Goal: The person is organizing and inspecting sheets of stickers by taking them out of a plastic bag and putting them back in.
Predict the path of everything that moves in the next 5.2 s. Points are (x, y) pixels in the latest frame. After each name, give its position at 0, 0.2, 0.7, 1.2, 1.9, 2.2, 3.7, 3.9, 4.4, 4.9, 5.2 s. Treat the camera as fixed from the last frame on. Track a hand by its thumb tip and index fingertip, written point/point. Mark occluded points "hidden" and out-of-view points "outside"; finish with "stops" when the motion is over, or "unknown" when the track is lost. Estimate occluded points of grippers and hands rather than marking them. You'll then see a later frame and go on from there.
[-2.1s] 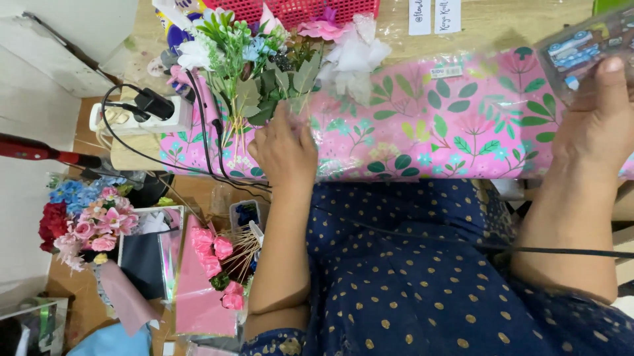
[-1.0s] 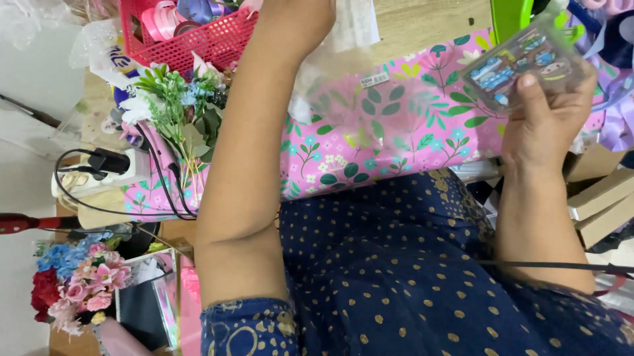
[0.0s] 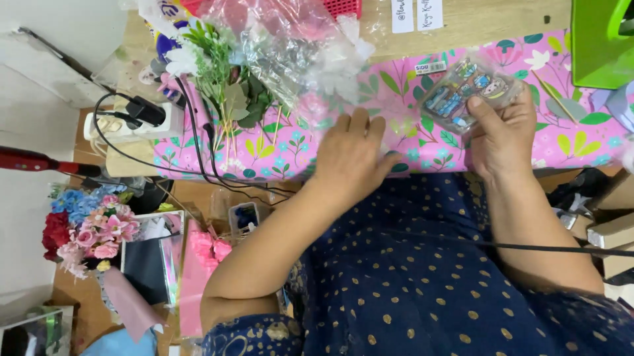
stack of cartoon sticker sheets: (468, 95) (455, 100) (454, 110) (410, 138) (400, 106) (367, 110) (317, 131) (314, 115) (316, 123) (319, 109) (311, 110)
clear plastic bag: (312, 64) (318, 83) (320, 89) (327, 81) (350, 65) (341, 80) (340, 137) (342, 134) (351, 139) (353, 138) (363, 137)
left hand: (400, 151)/(374, 122) (376, 157)/(364, 141) (357, 142)/(359, 149) (368, 128)/(369, 119) (401, 146)/(418, 129) (420, 160)/(432, 147) (280, 135)/(282, 119) (306, 135)/(304, 118) (261, 137)/(250, 109) (277, 142)/(260, 118) (302, 144)/(278, 123)
right hand: (471, 101)/(497, 84) (458, 106)/(479, 86) (459, 118)/(481, 98) (413, 143)/(432, 128) (412, 117)/(419, 116) (367, 107)/(369, 95) (304, 168)/(302, 143) (331, 150)/(330, 123) (338, 157)/(335, 114) (337, 139)/(351, 105) (336, 139)/(353, 107)

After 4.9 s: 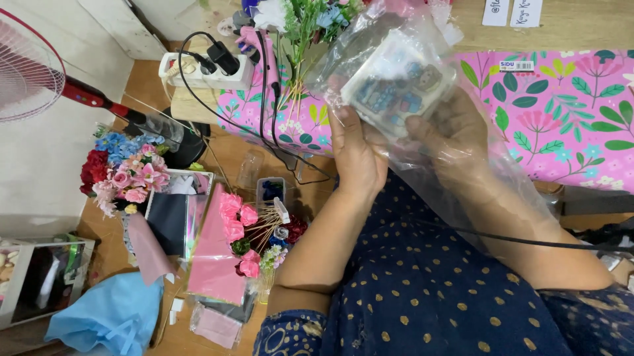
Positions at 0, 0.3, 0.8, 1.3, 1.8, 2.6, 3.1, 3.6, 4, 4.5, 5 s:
stack of cartoon sticker sheets: (398, 84) (391, 82) (397, 80) (417, 87) (410, 89) (420, 84) (451, 114) (411, 108) (330, 78) (425, 83) (463, 96)
clear plastic bag: (426, 119) (434, 121) (444, 123) (452, 128) (451, 128) (454, 129) (473, 141) (464, 132) (402, 49) (494, 78) (509, 107)
left hand: (348, 110)/(333, 85) (370, 117)/(347, 94) (375, 119)/(354, 103) (389, 120)/(367, 97) (396, 127)/(374, 101) (406, 124)/(415, 118) (371, 115)/(379, 97) (381, 124)/(381, 119) (301, 99)/(304, 86) (384, 110)/(385, 102) (417, 121)/(400, 82)
right hand: (412, 116)/(432, 85) (408, 117)/(430, 89) (418, 127)/(455, 64) (419, 124)/(444, 76) (410, 136)/(438, 77) (414, 132)/(445, 75) (438, 147)/(456, 93) (435, 151)/(441, 104) (609, 84)/(559, 48) outside unknown

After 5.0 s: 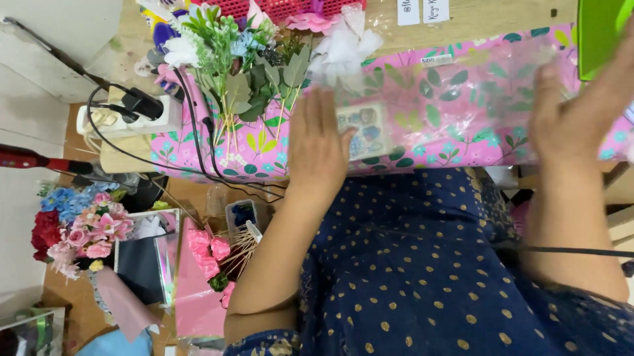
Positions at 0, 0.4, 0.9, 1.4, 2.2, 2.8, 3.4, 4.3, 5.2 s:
stack of cartoon sticker sheets: (359, 132) (389, 115) (389, 115) (389, 115) (389, 115) (389, 115) (412, 135) (443, 111) (439, 132)
clear plastic bag: (436, 104) (456, 98) (443, 106) (465, 98) (445, 106) (456, 105) (485, 59) (471, 65) (410, 77)
left hand: (355, 131)/(329, 96) (378, 146)/(371, 106) (380, 142)/(373, 103) (378, 141)/(373, 104) (383, 136)/(376, 96) (385, 76)/(392, 79) (426, 63)/(432, 74) (392, 148)/(401, 148) (379, 133)/(367, 137)

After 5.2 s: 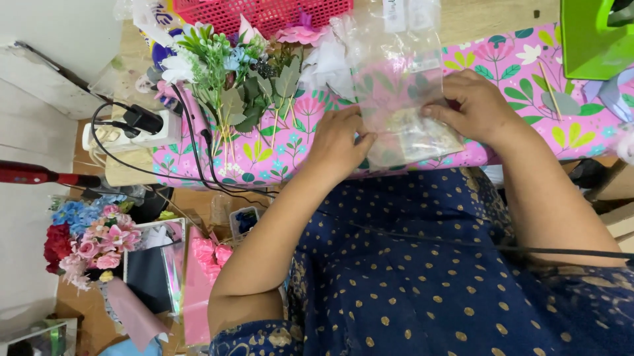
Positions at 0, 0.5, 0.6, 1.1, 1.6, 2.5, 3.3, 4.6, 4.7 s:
stack of cartoon sticker sheets: (426, 133) (426, 131) (426, 128) (417, 120) (416, 125) (414, 120) (399, 122) stops
clear plastic bag: (401, 81) (411, 87) (415, 85) (436, 111) (423, 156) (402, 110) (399, 144) stops
left hand: (373, 137)/(362, 141) (376, 129)/(369, 103) (378, 124)/(375, 120) (365, 142)/(371, 140) (379, 161)/(382, 152) (372, 132)/(356, 110) (343, 160)/(370, 142) (364, 156)/(378, 148) (366, 160)/(378, 145)
right hand: (425, 115)/(425, 104) (434, 101)/(434, 93) (437, 95)/(441, 90) (452, 136)/(449, 127) (448, 148)/(445, 140) (424, 111)/(435, 87) (426, 144)/(431, 141) (430, 159)/(428, 149) (431, 159)/(427, 147)

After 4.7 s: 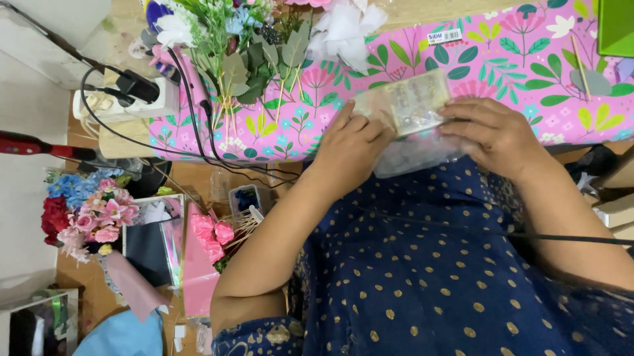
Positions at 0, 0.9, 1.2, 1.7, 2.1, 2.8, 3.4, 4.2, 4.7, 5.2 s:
stack of cartoon sticker sheets: (418, 103) (415, 104) (418, 102) (416, 102) (416, 91) (411, 104) (408, 114) stops
clear plastic bag: (409, 124) (399, 108) (402, 105) (400, 104) (406, 101) (411, 115) (409, 124) (408, 113) stops
left hand: (376, 141)/(389, 126) (364, 128)/(355, 137) (364, 131)/(352, 105) (352, 142)/(387, 120) (397, 155)/(402, 125) (402, 149)/(399, 145) (414, 185)/(412, 130) (398, 131)/(396, 111) (380, 124)/(389, 119) (379, 136)/(386, 127)
right hand: (444, 142)/(442, 130) (437, 95)/(441, 95) (434, 93)/(450, 74) (444, 87)/(439, 79) (405, 152)/(410, 119) (413, 141)/(419, 129) (427, 153)/(422, 141) (422, 110)/(428, 108) stops

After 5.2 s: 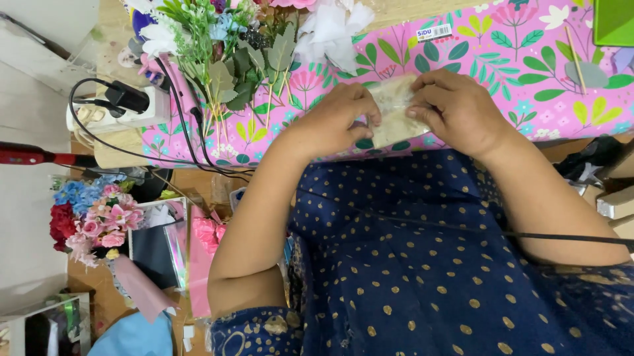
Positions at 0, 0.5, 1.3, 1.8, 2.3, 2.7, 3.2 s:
stack of cartoon sticker sheets: (396, 111) (397, 112) (398, 110) (399, 110) (397, 112) (402, 105) (385, 102)
clear plastic bag: (396, 111) (397, 112) (398, 110) (399, 110) (397, 112) (402, 105) (385, 102)
left hand: (370, 136)/(376, 126) (373, 122)/(369, 110) (390, 115)/(383, 117) (386, 113)/(385, 104) (369, 138)/(384, 116) (379, 121)/(375, 106) (370, 121)/(358, 120)
right hand: (410, 110)/(414, 104) (408, 109)/(416, 104) (413, 100)/(413, 96) (418, 95)/(415, 86) (440, 117)/(414, 102) (420, 115)/(416, 95) (407, 104)/(408, 98)

